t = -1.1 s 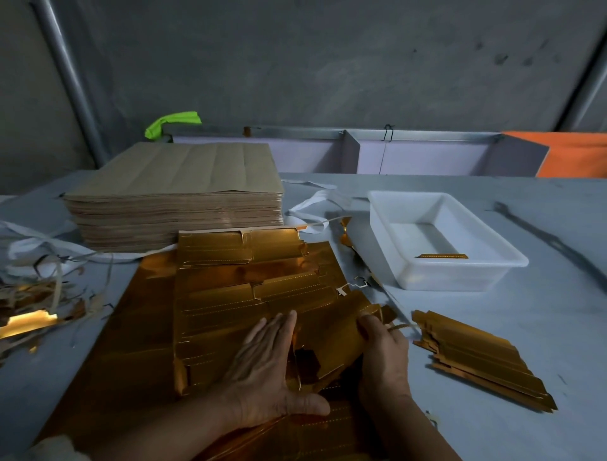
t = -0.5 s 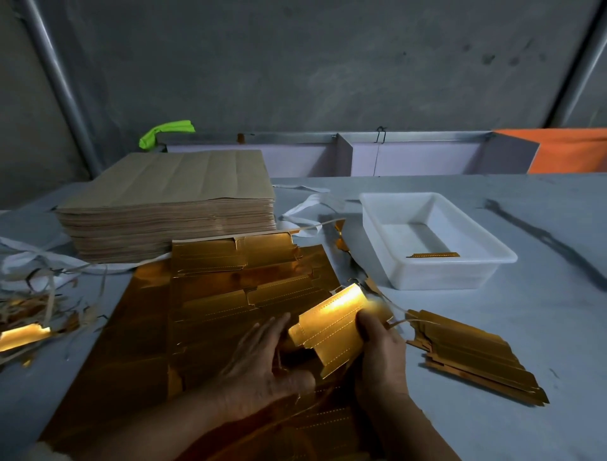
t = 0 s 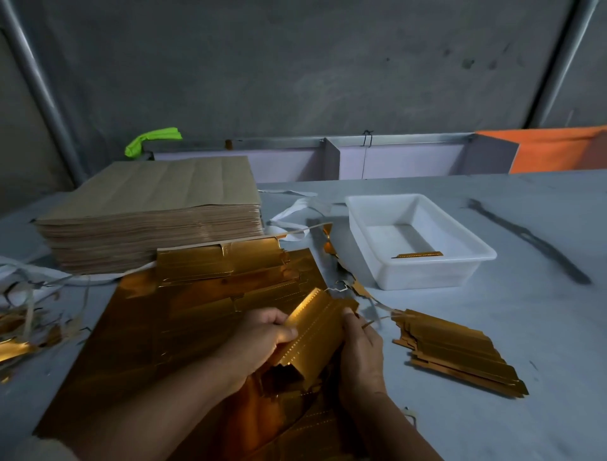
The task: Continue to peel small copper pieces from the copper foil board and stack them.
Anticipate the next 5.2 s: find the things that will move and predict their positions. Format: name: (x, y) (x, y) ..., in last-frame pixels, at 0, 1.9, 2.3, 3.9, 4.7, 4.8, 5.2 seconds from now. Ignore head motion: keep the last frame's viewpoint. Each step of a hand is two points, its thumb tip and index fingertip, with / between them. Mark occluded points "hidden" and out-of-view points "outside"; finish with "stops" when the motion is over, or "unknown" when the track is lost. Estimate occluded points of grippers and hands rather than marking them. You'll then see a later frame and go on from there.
small copper foil piece: (313, 337) (453, 347) stops
small copper foil piece: hidden hidden (302, 331) (290, 336) hidden hidden hidden
left hand: (294, 331)/(299, 331) (324, 277)/(344, 268) (298, 365)/(291, 304) (246, 368)/(262, 301) unknown
right hand: (342, 305)/(330, 317) (313, 320)/(312, 318) (329, 309)/(318, 318) (309, 325)/(300, 338) unknown

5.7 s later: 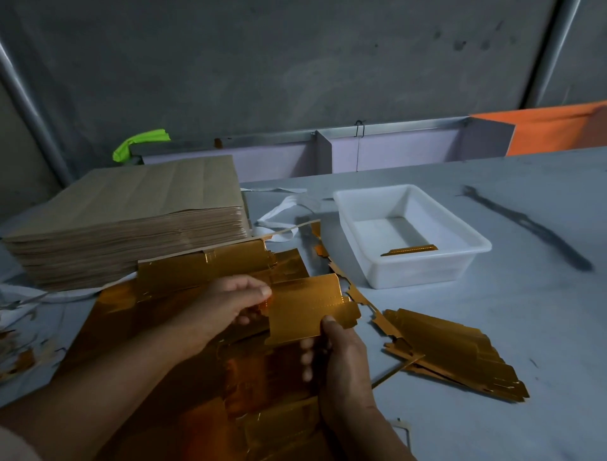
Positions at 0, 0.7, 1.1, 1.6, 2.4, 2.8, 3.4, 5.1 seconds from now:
small copper foil piece: (307, 308) hidden hidden (444, 341) stops
large die-cut copper foil sheet: (209, 337) (209, 337) (209, 337) (209, 337) (208, 343) (210, 355) (209, 356) (221, 339)

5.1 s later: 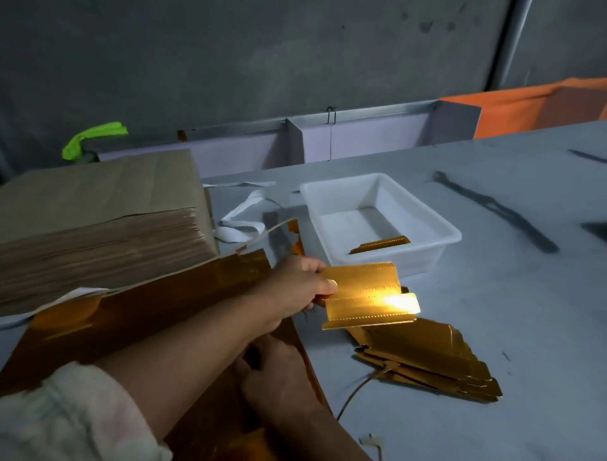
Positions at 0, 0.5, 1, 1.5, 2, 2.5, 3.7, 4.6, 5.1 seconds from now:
small copper foil piece: hidden hidden hidden (245, 299) (245, 299) (245, 299) (237, 302) stops

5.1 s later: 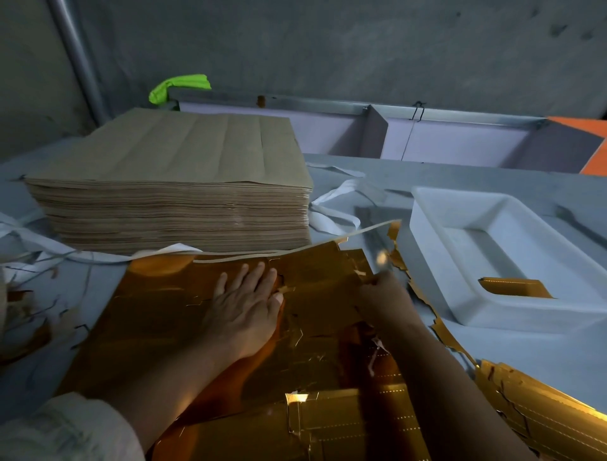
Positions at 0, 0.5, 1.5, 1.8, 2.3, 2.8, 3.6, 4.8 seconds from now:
small copper foil piece: (322, 304) (359, 291) (327, 278) (361, 280) (386, 299) (378, 318) (348, 340) (355, 331)
large die-cut copper foil sheet: (268, 371) (267, 369) (265, 369) (265, 369) (265, 368) (259, 364) (267, 407) (267, 407)
left hand: (279, 289)/(273, 261) (281, 290)/(274, 262) (280, 289)/(270, 261) (281, 290)/(270, 261) (282, 291)/(269, 262) (292, 292)/(283, 281) (340, 343)/(341, 329) (341, 339)/(341, 326)
right hand: (358, 293)/(358, 293) (387, 290)/(386, 287) (364, 271)/(365, 260) (391, 268)/(386, 266) (420, 282)/(417, 281) (422, 309)/(422, 302) (417, 322)/(410, 339) (429, 333)/(428, 333)

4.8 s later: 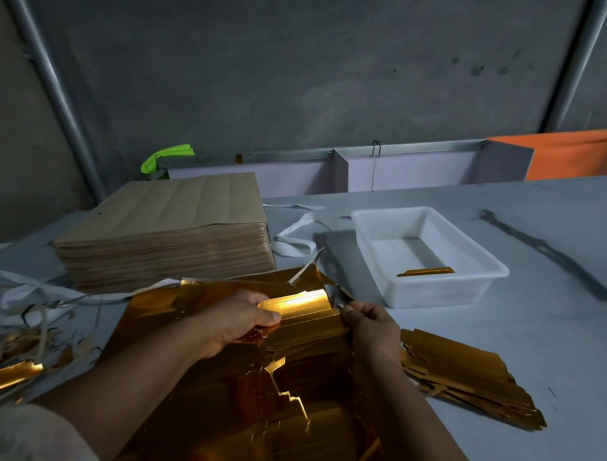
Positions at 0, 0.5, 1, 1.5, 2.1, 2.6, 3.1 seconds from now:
small copper foil piece: (302, 320) (300, 304) (313, 313) (323, 320) stops
left hand: (279, 317)/(281, 310) (272, 304)/(267, 292) (277, 306)/(281, 301) (264, 315)/(275, 316) (292, 307)/(289, 296) (291, 300)/(288, 298) (287, 309)/(292, 306)
right hand: (347, 309)/(345, 308) (341, 291)/(339, 306) (323, 314)/(318, 324) (334, 320)/(327, 322) (336, 319)/(326, 321) (334, 320)/(326, 328) (329, 321)/(323, 331)

